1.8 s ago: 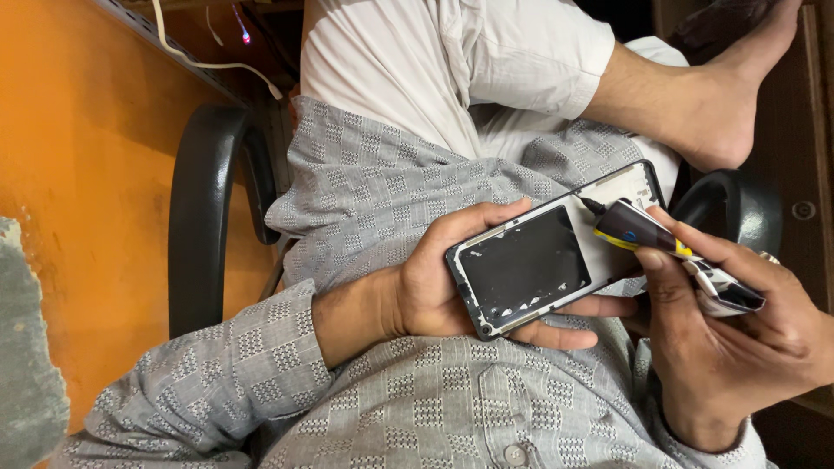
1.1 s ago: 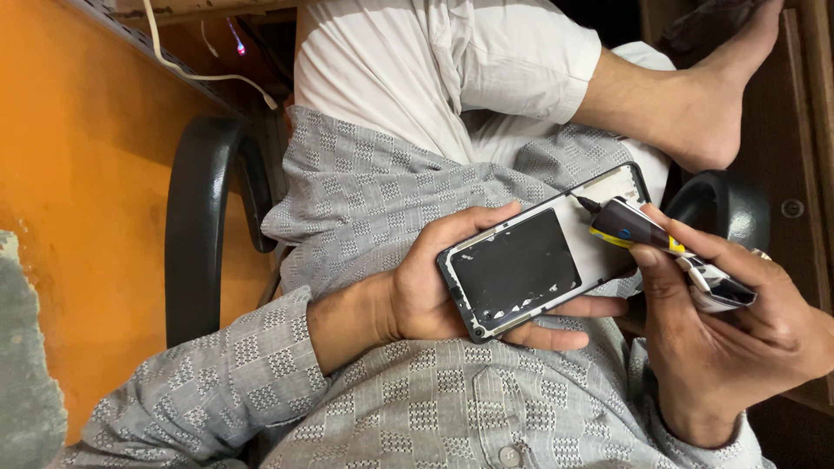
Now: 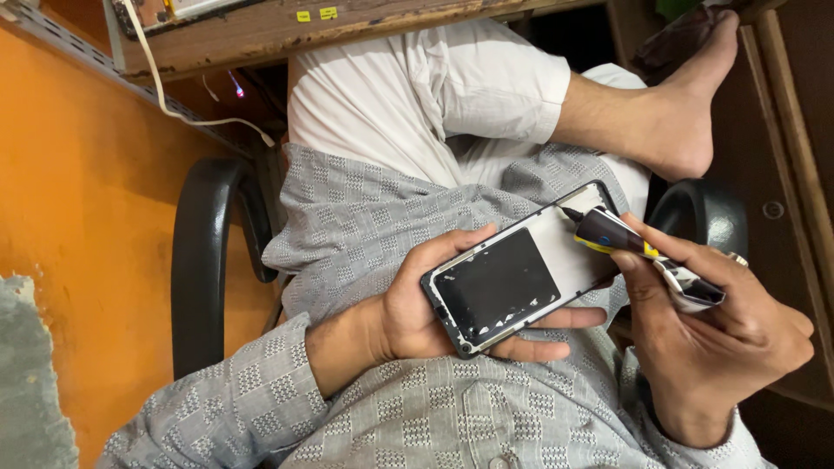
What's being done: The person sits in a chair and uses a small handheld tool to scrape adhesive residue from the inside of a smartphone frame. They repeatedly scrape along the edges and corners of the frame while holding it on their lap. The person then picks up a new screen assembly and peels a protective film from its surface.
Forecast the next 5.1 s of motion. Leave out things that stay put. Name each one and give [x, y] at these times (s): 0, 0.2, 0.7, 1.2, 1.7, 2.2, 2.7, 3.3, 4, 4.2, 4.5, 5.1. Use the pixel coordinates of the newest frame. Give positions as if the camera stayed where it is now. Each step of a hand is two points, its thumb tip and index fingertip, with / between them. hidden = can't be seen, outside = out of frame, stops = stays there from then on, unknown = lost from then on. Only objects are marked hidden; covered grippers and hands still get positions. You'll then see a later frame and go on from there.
black and yellow glue tube: [641, 249] [645, 248] [649, 247] [656, 245] [660, 244] [664, 242] [669, 241] [679, 238] stops
right hand: [626, 240]/[658, 222] [629, 240]/[659, 222] [634, 238]/[667, 214] [642, 237]/[673, 220] [646, 234]/[680, 216] [649, 230]/[679, 220] [653, 229]/[682, 220] [667, 226]/[699, 214] [666, 227]/[699, 218] [669, 225]/[703, 216] [672, 226]/[706, 217] [668, 229]/[699, 219]

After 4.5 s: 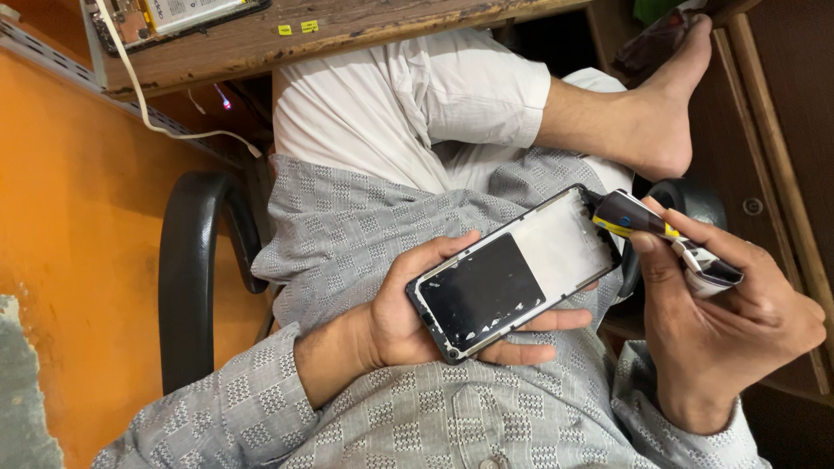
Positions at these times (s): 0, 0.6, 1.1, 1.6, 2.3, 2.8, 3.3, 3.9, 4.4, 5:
smartphone frame: [512, 272] [512, 272] [514, 273] [510, 269] [556, 146] [563, 107] [575, 165] [541, 273] [542, 277] [543, 285]
black and yellow glue tube: [662, 232] [656, 233] [675, 243] [699, 188] [717, 148] [639, 125] [693, 137] [732, 207] [580, 268] [572, 280]
left hand: [471, 223]/[565, 245] [469, 224]/[562, 247] [474, 228]/[566, 247] [467, 226]/[563, 239] [491, 110]/[598, 86] [539, 66]/[645, 92] [634, 65]/[740, 119] [501, 188]/[590, 249] [493, 183]/[578, 255] [492, 191]/[577, 263]
right hand: [649, 224]/[680, 214] [645, 227]/[674, 216] [679, 264]/[707, 234] unknown

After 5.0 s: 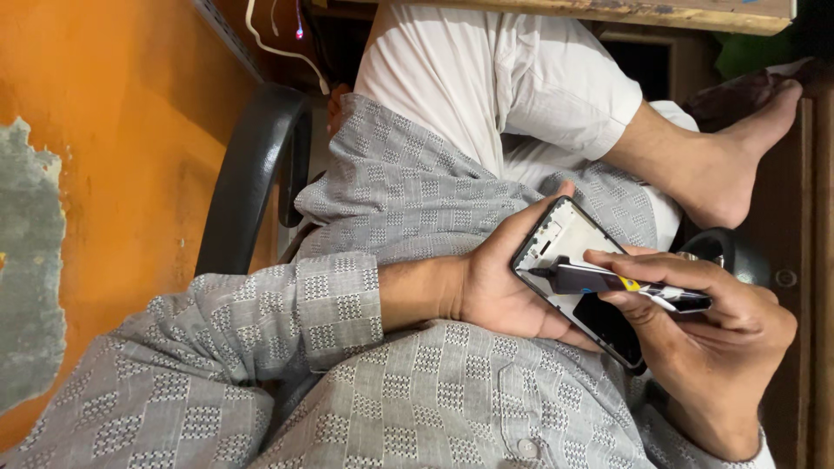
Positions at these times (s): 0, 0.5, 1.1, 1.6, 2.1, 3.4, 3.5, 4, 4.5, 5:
black and yellow glue tube: [623, 285] [618, 286] [614, 282] [617, 281] [617, 279] [627, 272] [628, 272] [630, 268] [634, 265] [635, 263]
right hand: [616, 285]/[628, 259] [612, 286]/[625, 260] [609, 283]/[622, 256] [613, 282]/[627, 256] [614, 280]/[628, 254] [625, 273]/[635, 246] [625, 272]/[636, 245] [624, 271]/[639, 244] [628, 266]/[642, 245] [632, 262]/[644, 242]

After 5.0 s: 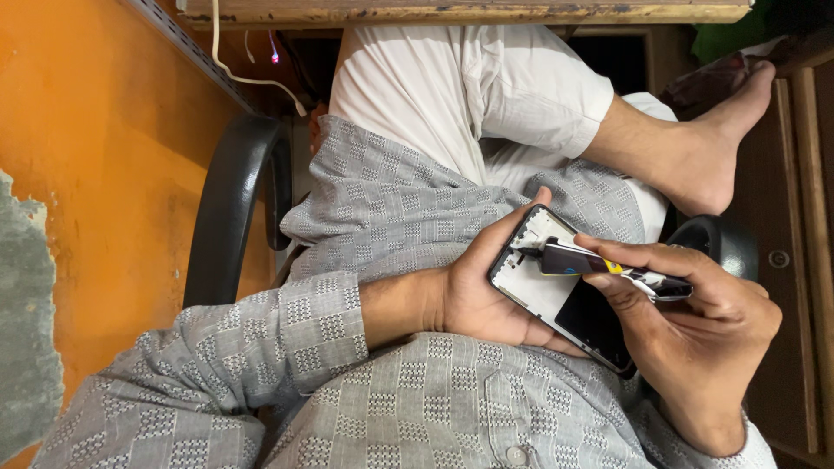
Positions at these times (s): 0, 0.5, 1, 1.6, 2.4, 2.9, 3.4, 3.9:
black and yellow glue tube: [606, 267] [610, 265] [610, 264] [613, 259] [618, 256] [621, 256] [625, 251] [627, 246]
right hand: [603, 267]/[613, 246] [606, 264]/[616, 243] [605, 261]/[618, 240] [607, 257]/[620, 234] [611, 253]/[628, 229] [614, 253]/[629, 230] [615, 248]/[635, 225] [618, 243]/[638, 221]

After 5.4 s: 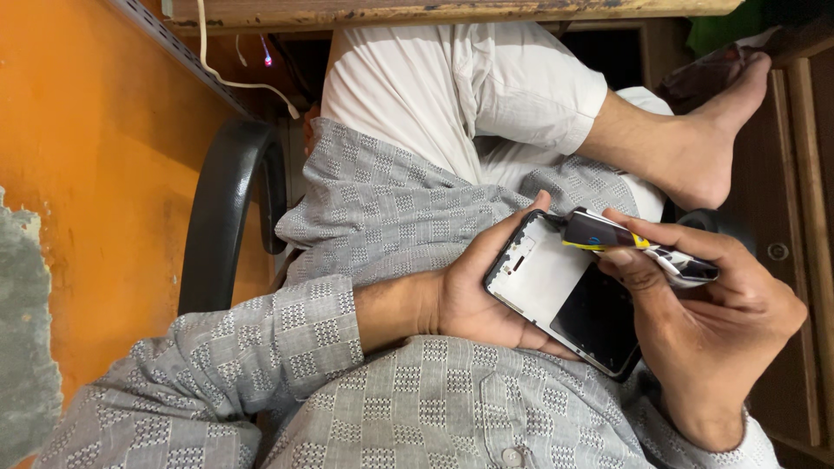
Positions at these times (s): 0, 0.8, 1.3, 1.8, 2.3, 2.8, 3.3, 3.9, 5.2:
smartphone frame: [564, 294] [566, 292] [572, 289] [571, 250] [600, 261] [552, 246] [561, 245] stops
black and yellow glue tube: [632, 242] [628, 247] [685, 263] [745, 211] [799, 165] [790, 210] [567, 317] [558, 318] [567, 311]
left hand: [535, 199]/[604, 269] [535, 192]/[603, 266] [535, 191]/[613, 272] [512, 161]/[630, 210] [544, 166]/[652, 218] [535, 186]/[610, 211] [539, 196]/[584, 235] [543, 199]/[585, 241] [543, 201]/[585, 243]
right hand: [622, 240]/[642, 218] [617, 243]/[647, 223] [673, 263]/[700, 238] unknown

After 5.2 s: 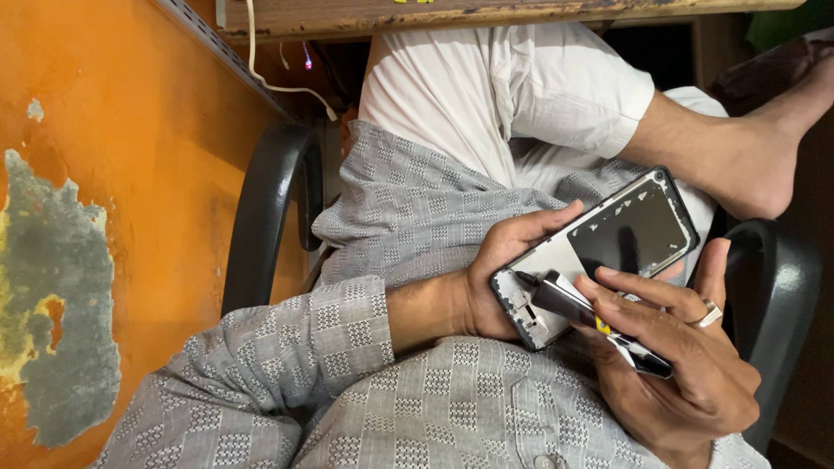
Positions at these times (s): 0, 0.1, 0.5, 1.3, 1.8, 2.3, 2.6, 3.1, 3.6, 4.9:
black and yellow glue tube: [594, 320] [593, 320] [596, 317] [603, 314] [609, 313] [612, 309] [616, 305] [621, 302] [630, 300] [639, 290]
right hand: [579, 313]/[608, 291] [577, 314]/[608, 293] [582, 310]/[612, 288] [587, 312]/[616, 293] [593, 312]/[622, 293] [605, 306]/[629, 286] [613, 306]/[633, 281] [618, 301]/[638, 283] [622, 294]/[645, 277] [635, 287]/[655, 273]

